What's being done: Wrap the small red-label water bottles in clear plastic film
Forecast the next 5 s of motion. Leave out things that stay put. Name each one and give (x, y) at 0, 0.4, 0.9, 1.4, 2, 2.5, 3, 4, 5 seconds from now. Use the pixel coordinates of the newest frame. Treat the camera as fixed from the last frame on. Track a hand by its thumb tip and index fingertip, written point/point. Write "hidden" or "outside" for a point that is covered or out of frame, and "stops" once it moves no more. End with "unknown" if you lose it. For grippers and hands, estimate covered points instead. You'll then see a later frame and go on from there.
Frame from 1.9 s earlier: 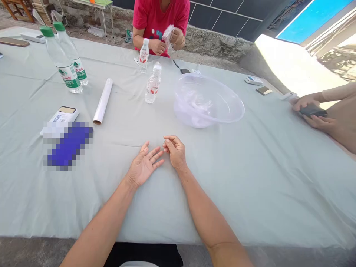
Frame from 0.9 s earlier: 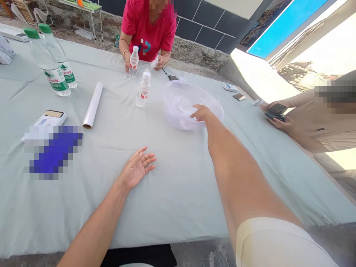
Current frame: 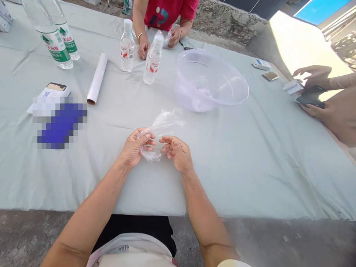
clear plastic film sheet: (160, 131) (169, 144) (168, 135) (167, 140) (167, 146) (165, 148) (162, 140) (168, 171) (186, 155)
left hand: (154, 135)/(150, 133) (165, 141)/(166, 149) (157, 135)/(153, 139) (156, 136)/(153, 141) (165, 144)/(160, 146) (164, 144)/(160, 148) (135, 127)/(130, 131) (149, 143)/(144, 145) (159, 165)/(155, 161)
right hand: (172, 138)/(162, 139) (172, 141)/(169, 145) (180, 139)/(177, 145) (179, 141)/(167, 139) (178, 140)/(168, 144) (175, 142)/(168, 147) (195, 135)/(195, 141) (182, 139)/(173, 141) (167, 119)/(164, 115)

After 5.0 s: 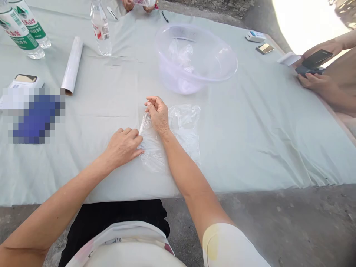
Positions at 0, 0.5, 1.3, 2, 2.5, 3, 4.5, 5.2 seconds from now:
small red-label water bottle: (101, 29) (101, 29) (101, 29) (101, 29) (101, 29) (102, 23) (147, 137) (141, 137)
left hand: (144, 151)/(139, 148) (144, 136)/(146, 139) (126, 146)/(129, 153) (118, 167)/(117, 168) (115, 100)/(116, 92) (116, 28)/(111, 29) (156, 136)/(141, 139) (127, 145)/(120, 149)
right hand: (148, 103)/(147, 100) (160, 93)/(151, 107) (158, 94)/(154, 102) (142, 103)/(135, 103) (123, 126)/(133, 106) (125, 122)/(133, 104) (150, 99)/(143, 94) (143, 104)/(139, 102)

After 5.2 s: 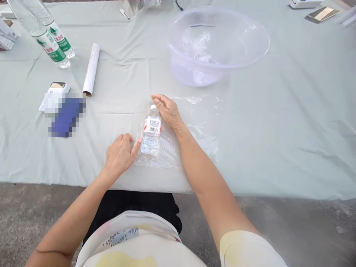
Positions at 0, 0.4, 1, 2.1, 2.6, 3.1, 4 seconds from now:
small red-label water bottle: (151, 132) (151, 132) (151, 132) (145, 128) (163, 145) (161, 150) (147, 143)
clear plastic film sheet: (177, 133) (175, 133) (171, 133) (168, 151) (169, 158) (167, 161) (148, 135)
left hand: (138, 139)/(132, 143) (137, 153)/(139, 157) (147, 154)/(146, 159) (132, 139)/(129, 140) (150, 180)/(159, 179) (154, 199)/(163, 197) (156, 164)/(150, 144)
right hand: (153, 99)/(150, 98) (165, 93)/(159, 85) (151, 109)/(144, 106) (159, 122)/(155, 120) (188, 147)/(183, 146) (171, 153)/(167, 144) (151, 136)/(149, 129)

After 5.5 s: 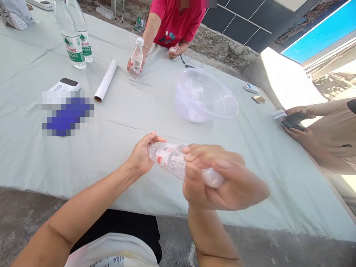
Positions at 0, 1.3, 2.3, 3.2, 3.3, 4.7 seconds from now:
small red-label water bottle: (178, 161) (179, 46) stops
clear plastic film sheet: (178, 161) (180, 46) stops
left hand: (156, 131)/(162, 144) (153, 129)/(158, 130) (153, 130)/(158, 131) (154, 132)/(158, 132) (153, 131)/(158, 132) (148, 131)/(145, 124)

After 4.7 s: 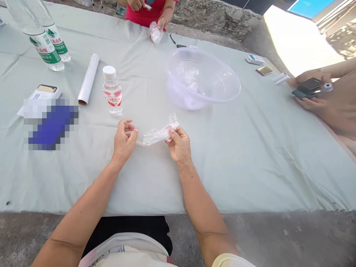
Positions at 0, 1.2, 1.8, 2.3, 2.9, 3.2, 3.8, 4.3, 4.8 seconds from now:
clear plastic film sheet: (160, 133) (159, 137) (160, 150) (151, 138) (153, 143) (147, 154) (140, 162) (149, 164) (141, 160)
left hand: (139, 131)/(135, 123) (138, 130)/(134, 132) (151, 139)/(152, 135) (132, 128)/(136, 134) (123, 135)/(126, 137) (114, 144)/(118, 146) (106, 153)/(109, 158) (122, 167)/(131, 163) (138, 165)/(135, 148)
right hand: (168, 129)/(172, 133) (176, 126)/(177, 127) (154, 138)/(149, 137) (166, 133)/(169, 133) (180, 131)/(182, 132) (197, 129)/(196, 130) (169, 138)/(167, 137) (161, 136)/(160, 139) (164, 135)/(162, 136)

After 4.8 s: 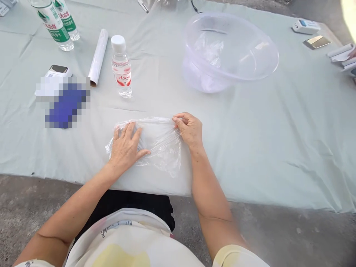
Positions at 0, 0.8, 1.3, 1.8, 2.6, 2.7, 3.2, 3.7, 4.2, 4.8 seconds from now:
small red-label water bottle: (122, 67) (122, 67) (122, 67) (129, 81) (142, 102) (150, 97) (110, 131) (107, 133) (105, 134) (98, 137)
clear plastic film sheet: (149, 144) (141, 136) (141, 136) (141, 136) (141, 136) (141, 136) (141, 136) (141, 136) (141, 136) (139, 141)
left hand: (146, 147)/(143, 130) (144, 151)/(132, 122) (139, 148)/(124, 120) (139, 149)/(127, 121) (137, 152)/(128, 123) (137, 152)/(128, 124) (137, 151)/(120, 116) (130, 154)/(114, 114) (104, 154)/(93, 143) (92, 159)/(96, 159)
right hand: (174, 118)/(172, 120) (146, 157)/(146, 135) (184, 117)/(190, 106) unknown

